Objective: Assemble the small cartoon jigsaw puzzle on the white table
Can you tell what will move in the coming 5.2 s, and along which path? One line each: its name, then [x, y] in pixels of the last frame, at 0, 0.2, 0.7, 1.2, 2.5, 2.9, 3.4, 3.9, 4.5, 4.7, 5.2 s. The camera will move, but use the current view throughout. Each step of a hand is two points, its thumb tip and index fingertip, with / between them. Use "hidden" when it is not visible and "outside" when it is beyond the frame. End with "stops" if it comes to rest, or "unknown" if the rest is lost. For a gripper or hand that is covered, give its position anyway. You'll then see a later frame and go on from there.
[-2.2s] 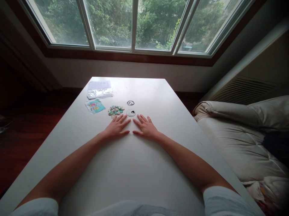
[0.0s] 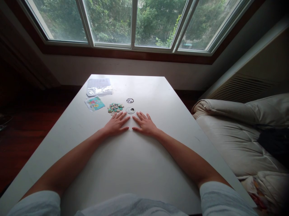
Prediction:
pile of small jigsaw puzzle pieces: [115, 108] [115, 108] [115, 108] [115, 108] [123, 119] [123, 119] [121, 120] [126, 119] stops

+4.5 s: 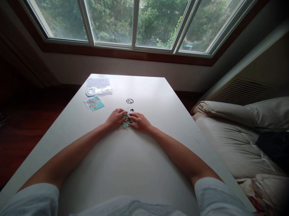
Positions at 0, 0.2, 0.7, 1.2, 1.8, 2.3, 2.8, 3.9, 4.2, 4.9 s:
left hand: [125, 118]/[128, 113] [124, 116]/[126, 115] [122, 114]/[125, 114] [122, 118]/[124, 115] [127, 123]/[129, 115] [126, 120]/[128, 120] [125, 118]/[127, 116] [123, 112]/[123, 114] [122, 112]/[123, 114] [120, 114]/[121, 114]
right hand: [130, 124]/[128, 118] [132, 121]/[131, 120] [132, 122]/[130, 121] [137, 117]/[134, 117] [134, 119]/[133, 116] [135, 118]/[134, 119] [135, 117]/[134, 118] [138, 114]/[136, 114] [136, 117]/[134, 116] [142, 113]/[141, 114]

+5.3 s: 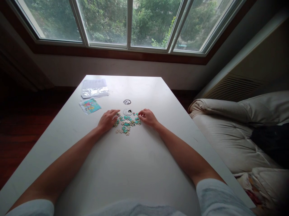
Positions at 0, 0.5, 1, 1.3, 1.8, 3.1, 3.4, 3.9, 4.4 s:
left hand: [117, 117]/[121, 112] [116, 117]/[121, 114] [119, 118]/[119, 117] [120, 118]/[120, 117] [115, 113]/[116, 114] [118, 114]/[119, 115] [121, 118]/[123, 118] [123, 123]/[124, 122] [123, 121]/[123, 122]
right hand: [139, 116]/[138, 116] [136, 118]/[136, 118] [135, 119]/[135, 119] [135, 118]/[135, 118] [142, 113]/[141, 113] [136, 118]/[135, 118] [134, 120]/[134, 120] [141, 116]/[141, 116] [136, 121]/[135, 121]

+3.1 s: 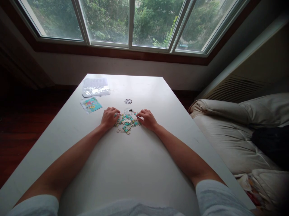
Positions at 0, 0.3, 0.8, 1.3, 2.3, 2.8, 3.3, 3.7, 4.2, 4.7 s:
left hand: [119, 114]/[120, 114] [123, 118]/[124, 118] [124, 123]/[125, 122] [124, 121]/[124, 122] [126, 121]/[127, 121] [129, 123]/[130, 123] [127, 121]/[128, 121] [128, 121]/[127, 122] [127, 119]/[128, 118] [129, 122]/[130, 122]
right hand: [137, 118]/[137, 117] [135, 120]/[136, 120] [143, 116]/[142, 116] [137, 121]/[136, 121] [136, 117]/[136, 119] [137, 116]/[135, 115] [142, 117]/[142, 118] [141, 124]/[140, 123] [140, 121]/[139, 121] [135, 122]/[134, 121]

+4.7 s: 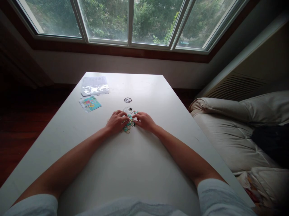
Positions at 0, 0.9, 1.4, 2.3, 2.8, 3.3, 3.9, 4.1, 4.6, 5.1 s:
right hand: [134, 121]/[133, 120] [132, 123]/[132, 121] [131, 123]/[132, 121] [131, 124]/[132, 121] [139, 113]/[140, 111] [146, 109]/[145, 106] [143, 110]/[144, 110] [142, 110]/[143, 110] [146, 108]/[145, 108] [134, 117]/[133, 116]

